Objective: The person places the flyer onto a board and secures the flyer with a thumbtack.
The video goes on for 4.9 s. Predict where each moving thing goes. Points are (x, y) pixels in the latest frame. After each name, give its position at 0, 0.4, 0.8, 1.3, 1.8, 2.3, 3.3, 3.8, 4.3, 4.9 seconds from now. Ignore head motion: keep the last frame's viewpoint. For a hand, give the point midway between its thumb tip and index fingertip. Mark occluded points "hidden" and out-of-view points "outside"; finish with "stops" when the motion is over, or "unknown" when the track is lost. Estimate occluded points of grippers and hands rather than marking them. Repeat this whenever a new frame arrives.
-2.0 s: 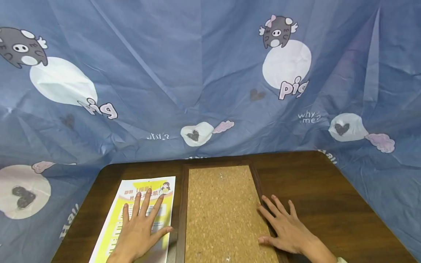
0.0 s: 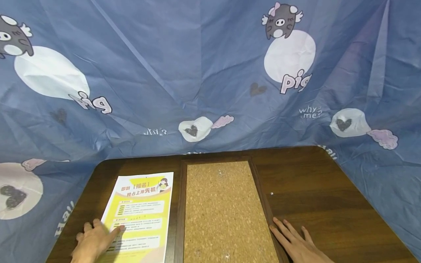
yellow and white flyer: (136, 217) (136, 217) (135, 215) (131, 215) (127, 215) (122, 213) (133, 206) (147, 203) (168, 207) (183, 207)
left hand: (116, 219) (116, 222) (108, 226) (102, 220) (95, 215) (89, 211) (100, 209) (115, 207) (136, 212) (150, 213)

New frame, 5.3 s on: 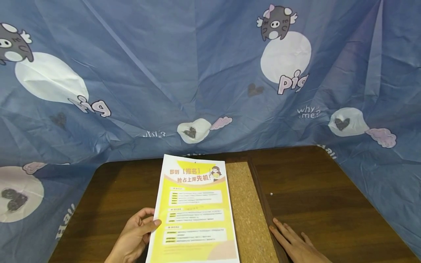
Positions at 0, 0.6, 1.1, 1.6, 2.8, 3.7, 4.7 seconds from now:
yellow and white flyer: (193, 207) (212, 201) (221, 204) (226, 208) (224, 211) stops
left hand: (161, 213) (180, 208) (190, 208) (195, 210) (196, 213) (184, 209) (173, 231)

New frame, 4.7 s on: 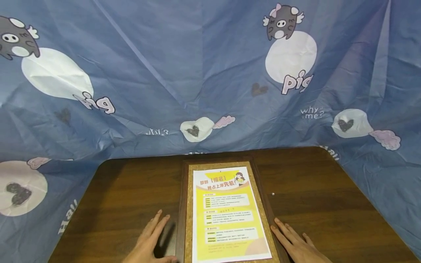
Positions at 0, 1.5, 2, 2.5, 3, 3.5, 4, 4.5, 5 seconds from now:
left hand: (175, 229) (184, 243) (185, 244) unknown
right hand: (266, 238) (267, 237) (270, 227) (273, 209) (270, 192) (267, 187) (266, 189) stops

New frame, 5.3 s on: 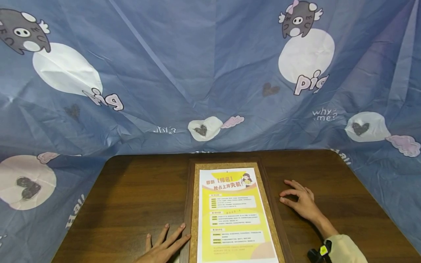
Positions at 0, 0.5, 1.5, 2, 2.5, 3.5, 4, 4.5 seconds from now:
small metal thumbtack: (281, 197) (282, 196) (285, 186) (280, 179) (268, 173) (245, 163) (237, 163) (232, 164)
right hand: (274, 195) (276, 194) (281, 185) (275, 176) (263, 169) (241, 161) (234, 161) (228, 163)

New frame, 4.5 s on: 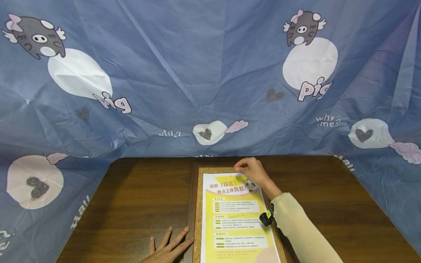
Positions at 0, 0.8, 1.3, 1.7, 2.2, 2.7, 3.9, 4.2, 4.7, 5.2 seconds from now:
small metal thumbtack: (236, 168) (232, 174) stops
right hand: (232, 166) (229, 169) (227, 171) (226, 173) (226, 172) (226, 172) (232, 169) (238, 169) (246, 172) (255, 180)

